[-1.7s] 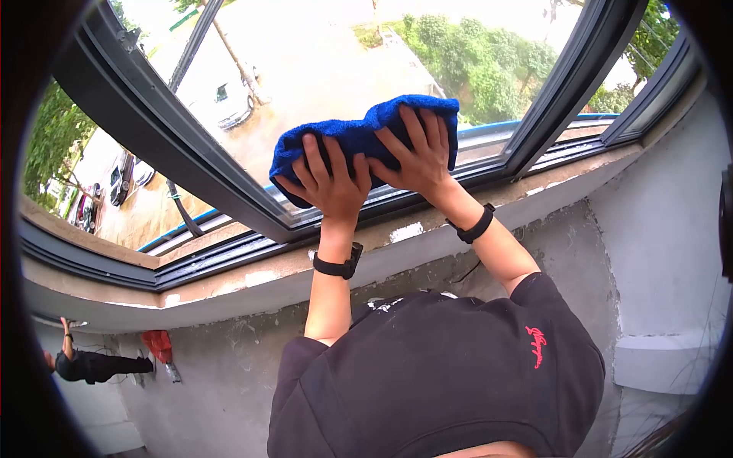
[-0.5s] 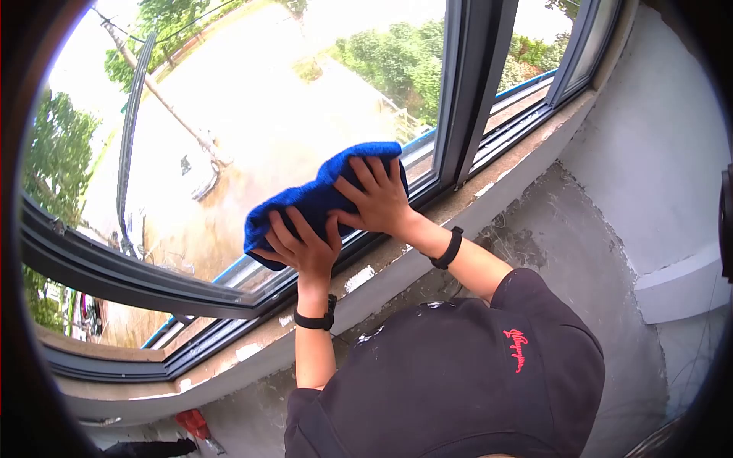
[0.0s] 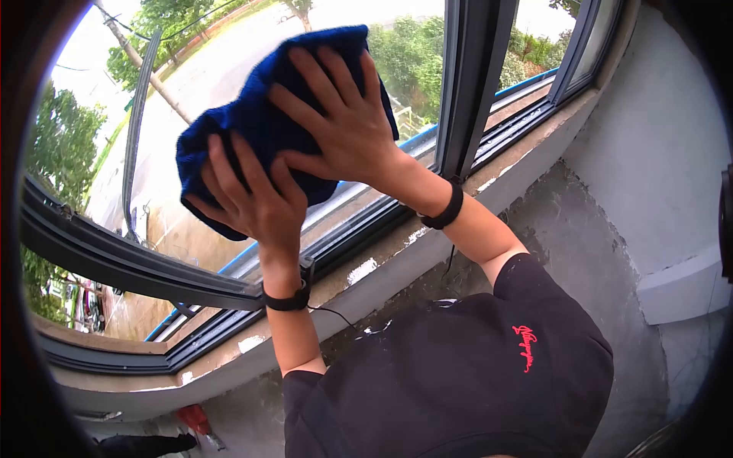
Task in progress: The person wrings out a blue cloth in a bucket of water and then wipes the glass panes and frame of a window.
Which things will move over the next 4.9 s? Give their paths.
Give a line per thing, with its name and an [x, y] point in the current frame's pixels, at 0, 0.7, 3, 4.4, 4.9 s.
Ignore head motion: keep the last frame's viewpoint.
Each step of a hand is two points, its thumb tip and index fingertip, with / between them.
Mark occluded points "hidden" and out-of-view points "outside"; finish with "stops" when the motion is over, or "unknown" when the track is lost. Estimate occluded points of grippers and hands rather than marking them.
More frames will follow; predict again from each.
blue microfiber cloth: [281, 128] [333, 207] hidden [212, 93] [251, 227]
left hand: [277, 158]/[239, 136] [341, 219]/[310, 215] unknown
right hand: [282, 159]/[271, 98] [339, 217]/[330, 199] unknown

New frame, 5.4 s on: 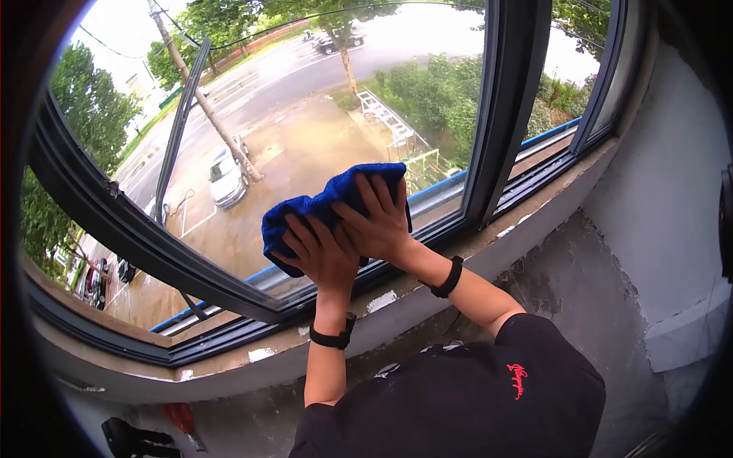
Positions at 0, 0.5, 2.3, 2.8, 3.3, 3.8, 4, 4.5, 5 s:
blue microfiber cloth: [334, 218] [174, 104] hidden [276, 277] [366, 259] [440, 223] [445, 206] [460, 70] [422, 97]
left hand: [337, 226]/[302, 212] [157, 90]/[119, 63] unknown
right hand: [342, 224]/[331, 204] [171, 85]/[159, 23] unknown

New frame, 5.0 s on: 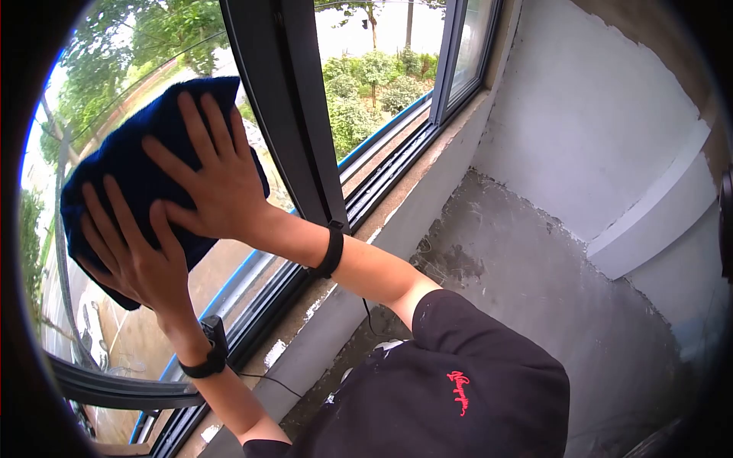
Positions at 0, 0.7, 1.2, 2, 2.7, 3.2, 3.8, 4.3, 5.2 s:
blue microfiber cloth: [163, 185] [124, 254] [138, 281] [57, 302] [180, 321] [71, 326] [156, 357] [102, 339] [90, 307]
left hand: [147, 200]/[113, 175] [118, 268]/[84, 248] [128, 301]/[95, 290] unknown
right hand: [162, 207]/[151, 144] [144, 269]/[120, 223] [146, 299]/[121, 266] [59, 285]/[35, 253] [193, 327]/[175, 312] [83, 331]/[58, 308] [173, 365]/[154, 356] [116, 344]/[93, 326] [102, 308]/[84, 291]

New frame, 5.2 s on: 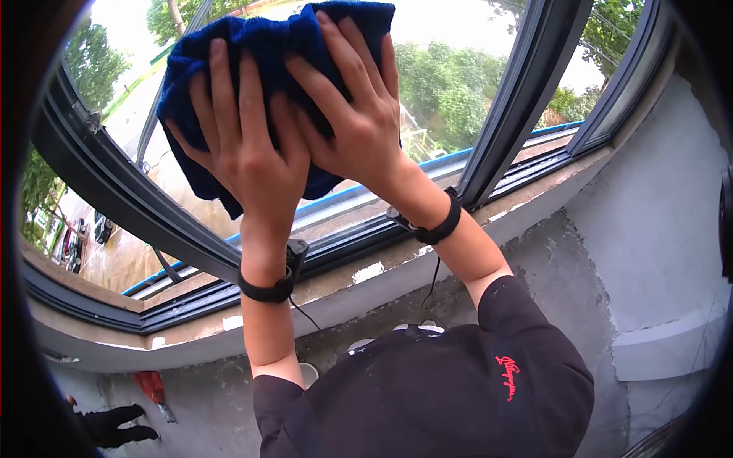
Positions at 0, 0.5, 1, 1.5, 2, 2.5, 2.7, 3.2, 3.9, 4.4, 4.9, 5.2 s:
blue microfiber cloth: [281, 101] [336, 208] [306, 150] [299, 144] [343, 197] [290, 86] [303, 111] [344, 197] [264, 73] [321, 179] [326, 183] [328, 186]
left hand: [280, 101]/[257, 63] [340, 218]/[326, 203] [311, 162]/[294, 134] [295, 162]/[263, 137] [343, 214]/[337, 196] [292, 90]/[273, 53] [298, 126]/[266, 95] [344, 215]/[337, 197] [263, 64]/[240, 24] [317, 191]/[297, 166] [325, 196]/[308, 176] [326, 197]/[309, 176]
right hand: [296, 113]/[291, 77] [340, 218]/[343, 201] [318, 162]/[316, 132] [310, 160]/[317, 110] [346, 209]/[349, 184] [309, 90]/[315, 35] [318, 124]/[331, 66] [348, 213]/[350, 188] [284, 71]/[291, 5] [326, 185]/[328, 155] [333, 192]/[335, 166] unknown

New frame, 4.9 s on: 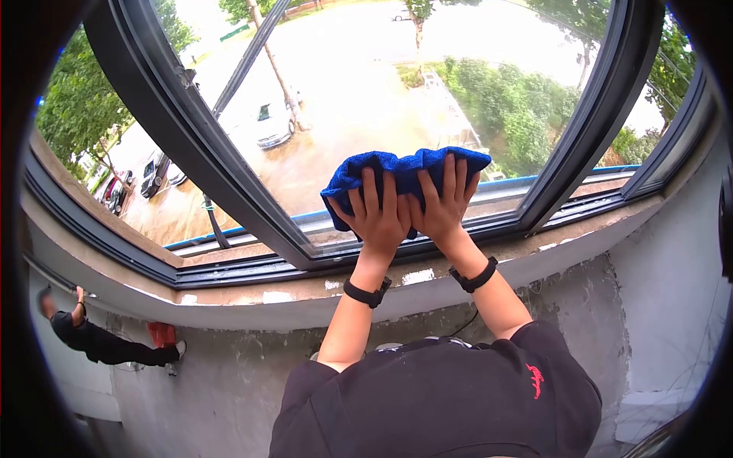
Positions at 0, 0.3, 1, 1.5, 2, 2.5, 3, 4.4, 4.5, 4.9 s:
blue microfiber cloth: [403, 183] [404, 186] [407, 196] [408, 209] [410, 181] [433, 159] [499, 200] [540, 148] [563, 126] [518, 176]
left hand: [400, 195]/[388, 174] [400, 196]/[389, 174] [401, 208]/[392, 187] [408, 219]/[397, 204] [406, 193]/[402, 168] [423, 162]/[405, 131] [496, 211]/[504, 190] [544, 162]/[550, 138] [568, 134]/[577, 110] [523, 183]/[525, 166]

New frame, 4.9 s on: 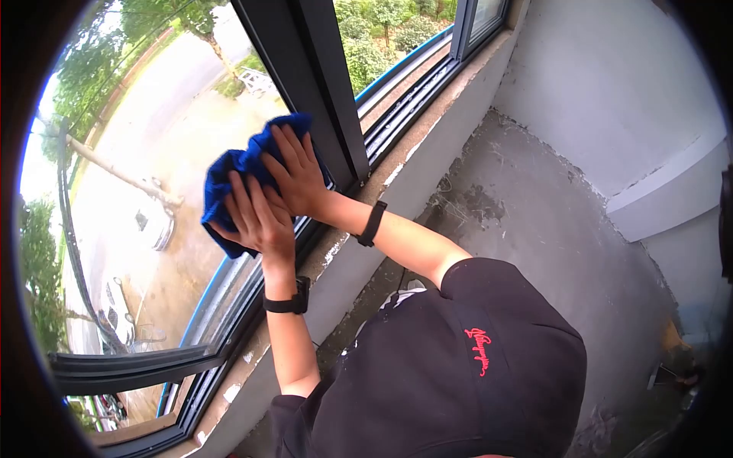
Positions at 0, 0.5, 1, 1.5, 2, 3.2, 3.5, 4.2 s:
blue microfiber cloth: [258, 183] [213, 178] [128, 324] [201, 337] [85, 362] [102, 365] hidden [60, 354]
left hand: [264, 188]/[250, 173] [218, 197]/[203, 176] [137, 331]/[115, 355] [210, 332]/[190, 348] [85, 355]/[65, 356] [104, 365]/[80, 367] unknown
right hand: [262, 187]/[261, 154] [216, 187]/[210, 142] [131, 357]/[105, 347] [206, 348]/[185, 348] [90, 371]/[62, 354] [130, 369]/[107, 363] unknown

